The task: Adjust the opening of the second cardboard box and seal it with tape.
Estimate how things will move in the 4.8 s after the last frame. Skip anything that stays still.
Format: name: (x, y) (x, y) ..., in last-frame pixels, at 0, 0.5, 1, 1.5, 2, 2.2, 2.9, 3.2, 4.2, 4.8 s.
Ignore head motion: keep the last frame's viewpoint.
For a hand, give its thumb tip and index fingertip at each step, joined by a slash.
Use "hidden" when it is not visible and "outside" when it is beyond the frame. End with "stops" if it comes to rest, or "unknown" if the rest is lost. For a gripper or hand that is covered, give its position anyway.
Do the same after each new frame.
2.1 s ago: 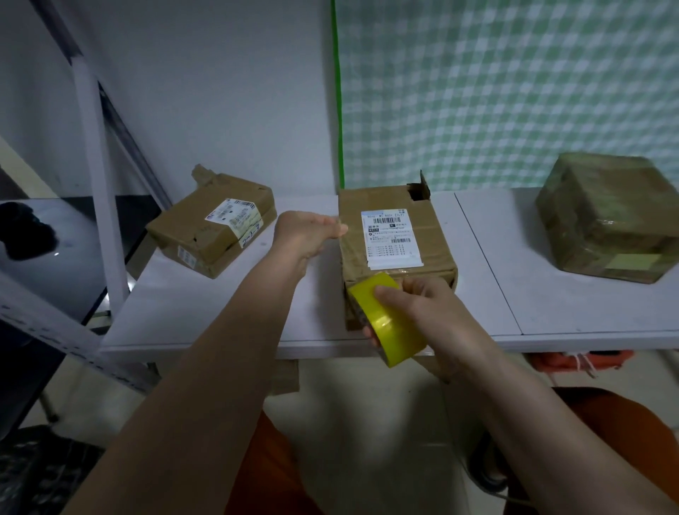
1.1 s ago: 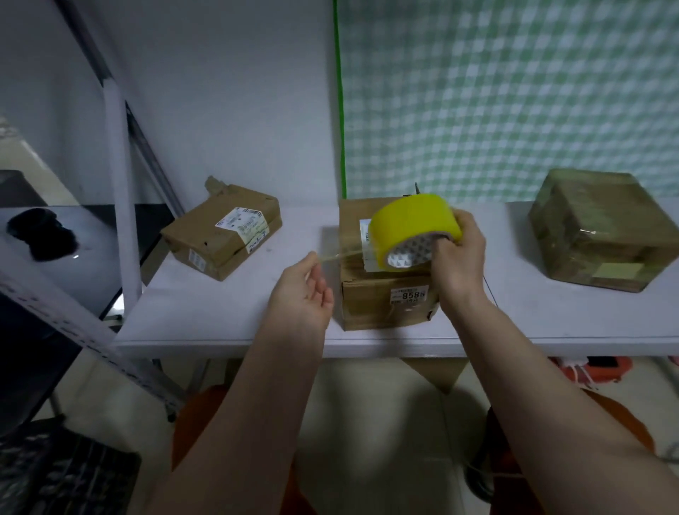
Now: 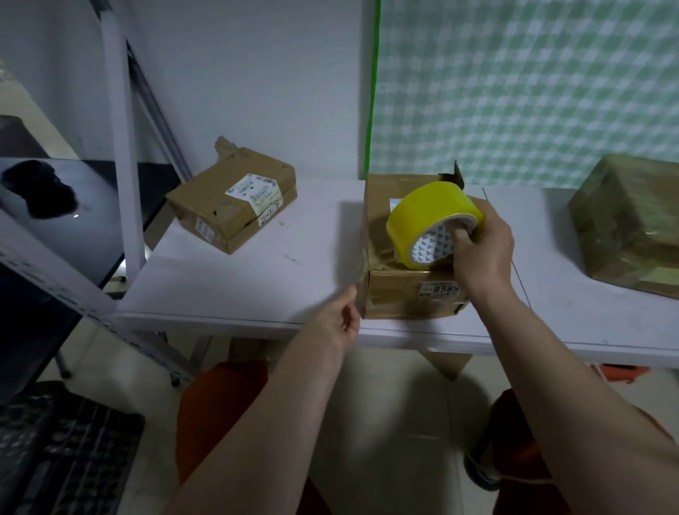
cardboard box with white shipping label and torn corner hole: (414, 250) (414, 250) (416, 249) (422, 249) (427, 249) (425, 249) (426, 248) (424, 244) (429, 235) (423, 234)
yellow roll of packing tape: (434, 225) (435, 226) (430, 225) (461, 222) (471, 216) (472, 218) (464, 220) (481, 218) (527, 236) (515, 247)
left hand: (358, 286)/(357, 295) (383, 274)/(360, 243) (392, 259)/(376, 223) (392, 263)/(369, 224) (398, 274)/(391, 234) (396, 287)/(393, 250) (423, 293)/(398, 232) (424, 297)/(391, 231) (467, 282)/(439, 221) (453, 282)/(415, 215)
right hand: (459, 223)/(456, 197) (456, 224)/(454, 198) (442, 229)/(446, 220) (500, 230)/(500, 186) (491, 230)/(487, 241) (497, 228)/(493, 230) (480, 227)/(488, 222) (517, 227)/(508, 222) (567, 236)/(559, 225) (540, 248)/(538, 241)

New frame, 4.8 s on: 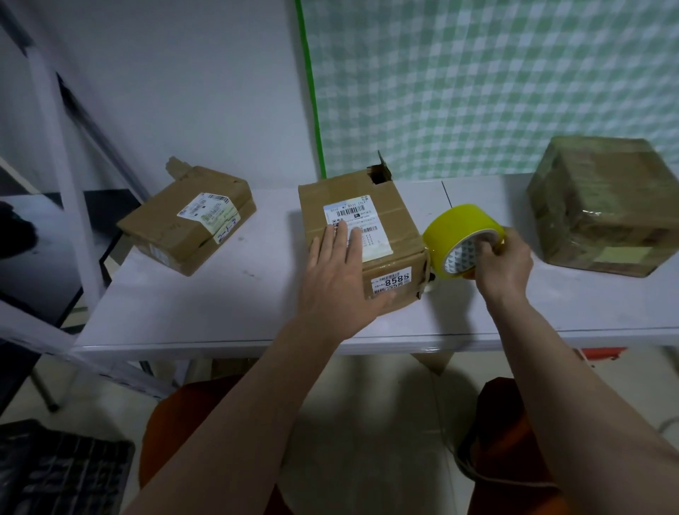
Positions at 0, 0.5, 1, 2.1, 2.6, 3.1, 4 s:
cardboard box with white shipping label and torn corner hole: (362, 240) (323, 234) (310, 256) (310, 255) (311, 251) (314, 251) (297, 229)
yellow roll of packing tape: (464, 242) (390, 195) (341, 210) (388, 203) (402, 203) (409, 242) (347, 182)
left hand: (396, 285)/(353, 221) (334, 282)/(282, 231) (320, 267)/(276, 214) (333, 270)/(271, 206) (353, 257)/(314, 201) (359, 261)/(319, 207) (332, 253)/(279, 193)
right hand: (486, 240)/(486, 234) (382, 213)/(374, 219) (360, 198)/(359, 212) (376, 215)/(381, 214) (407, 207)/(402, 209) (398, 251)/(396, 254) (344, 202)/(355, 217)

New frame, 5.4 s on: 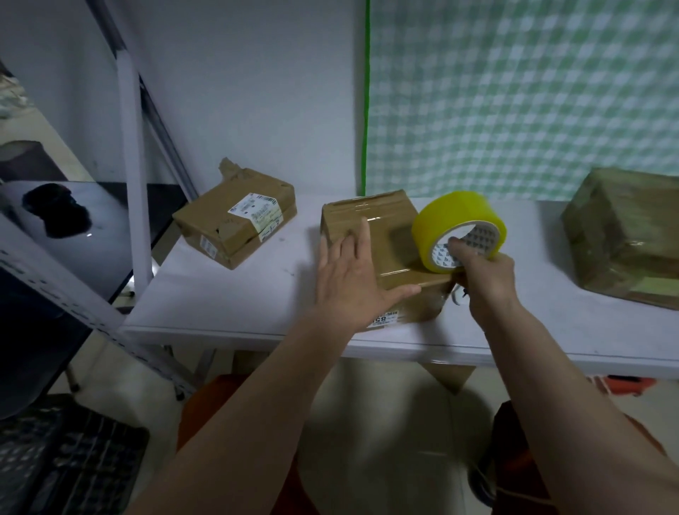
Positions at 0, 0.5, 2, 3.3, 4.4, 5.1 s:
cardboard box with white shipping label and torn corner hole: (382, 258) (387, 254) (367, 247) (372, 254) (384, 248) (382, 241)
yellow roll of packing tape: (458, 231) (476, 234) (459, 241) (441, 211) (481, 226) (467, 248)
left hand: (418, 282)/(360, 212) (437, 284)/(386, 211) (423, 273)/(383, 217) (391, 273)/(356, 223) (416, 259)/(388, 200) (449, 264)/(441, 211)
right hand: (450, 242)/(455, 248) (482, 238)/(480, 236) (443, 255)/(446, 256) (454, 214)/(447, 215) (504, 218)/(496, 220) (462, 258)/(465, 258)

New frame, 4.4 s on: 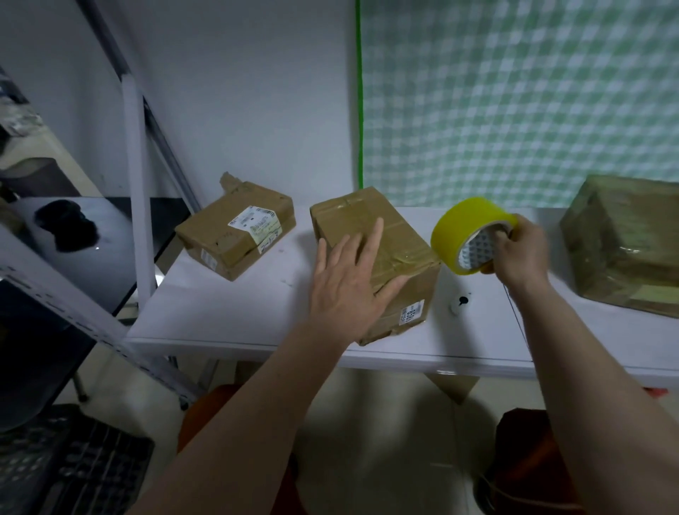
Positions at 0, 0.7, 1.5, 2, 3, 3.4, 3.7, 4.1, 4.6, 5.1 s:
cardboard box with white shipping label and torn corner hole: (373, 260) (374, 252) (350, 224) (362, 230) (360, 219) (359, 219) (359, 219) (359, 219) (364, 217) (370, 211)
yellow roll of packing tape: (473, 236) (461, 258) (397, 291) (401, 307) (379, 296) (377, 298) (378, 297) (378, 296) (371, 310) (378, 297)
small white oval box cutter: (460, 303) (460, 303) (460, 303) (460, 303) (448, 298) (423, 280) (416, 272) (394, 260) (377, 253) (386, 241)
left hand: (405, 271)/(377, 213) (441, 275)/(432, 222) (366, 278)/(376, 221) (377, 288)/(367, 220) (364, 287)/(357, 222) (365, 294)/(341, 225) (363, 291)/(337, 229) (369, 285)/(329, 237) (376, 290)/(333, 231) (384, 285)/(337, 219)
right hand: (496, 228)/(488, 230) (456, 268)/(460, 267) (394, 296)/(403, 286) (394, 305)/(401, 303) (445, 303)/(443, 280) (421, 278)/(414, 270) (412, 273)/(407, 254) (392, 260)/(393, 254) (372, 252)/(372, 253) (380, 244)/(381, 243)

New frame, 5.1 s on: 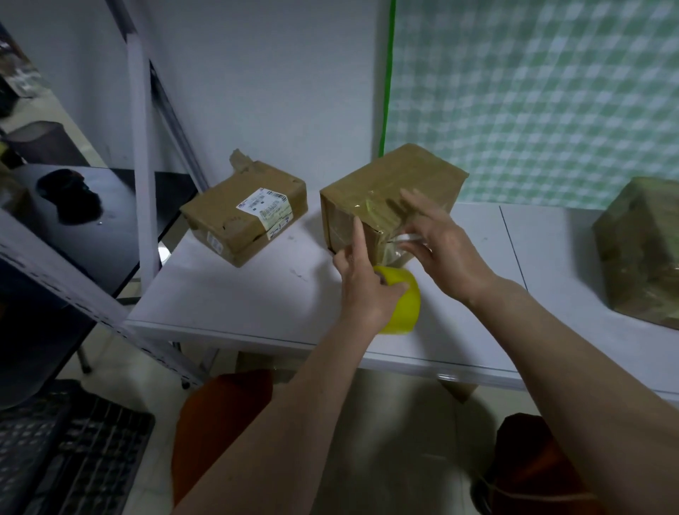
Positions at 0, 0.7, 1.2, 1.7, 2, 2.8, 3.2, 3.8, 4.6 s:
yellow roll of packing tape: (395, 299) (363, 293) (359, 294) (358, 292) (358, 293) (383, 310) (498, 295) (560, 326) (560, 329)
small white oval box cutter: (408, 239) (357, 225) (362, 236) (375, 230) (382, 227) (423, 302) stops
left hand: (402, 286)/(357, 212) (362, 291)/(322, 221) (363, 277)/(326, 204) (358, 274)/(327, 208) (358, 276)/(313, 212) (390, 290)/(349, 216) (478, 281)/(433, 225) (511, 369)/(499, 315) (354, 221)/(340, 183)
right hand: (402, 242)/(402, 240) (352, 225)/(352, 220) (359, 239)/(361, 234) (371, 239)/(364, 229) (377, 230)/(374, 227) (421, 264)/(417, 284) (488, 294)/(497, 293) (545, 340)/(535, 335) (390, 244)/(397, 208)

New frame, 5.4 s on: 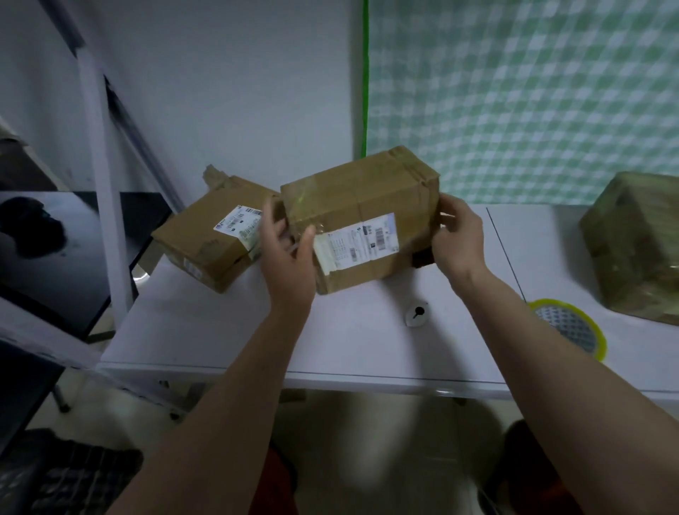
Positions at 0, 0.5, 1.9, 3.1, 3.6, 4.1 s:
cardboard box with white shipping label and torn corner hole: (361, 220) (329, 297) (409, 296) stops
left hand: (309, 229)/(272, 201) (275, 245)/(245, 213) (358, 309)/(351, 297) (350, 312)/(348, 328) (368, 334)/(362, 316) (371, 341)/(374, 323)
right hand: (446, 234)/(431, 198) (396, 273)/(412, 273) (413, 300)/(431, 286) (375, 298)/(394, 290) (381, 345)/(373, 333) (402, 325)/(410, 331)

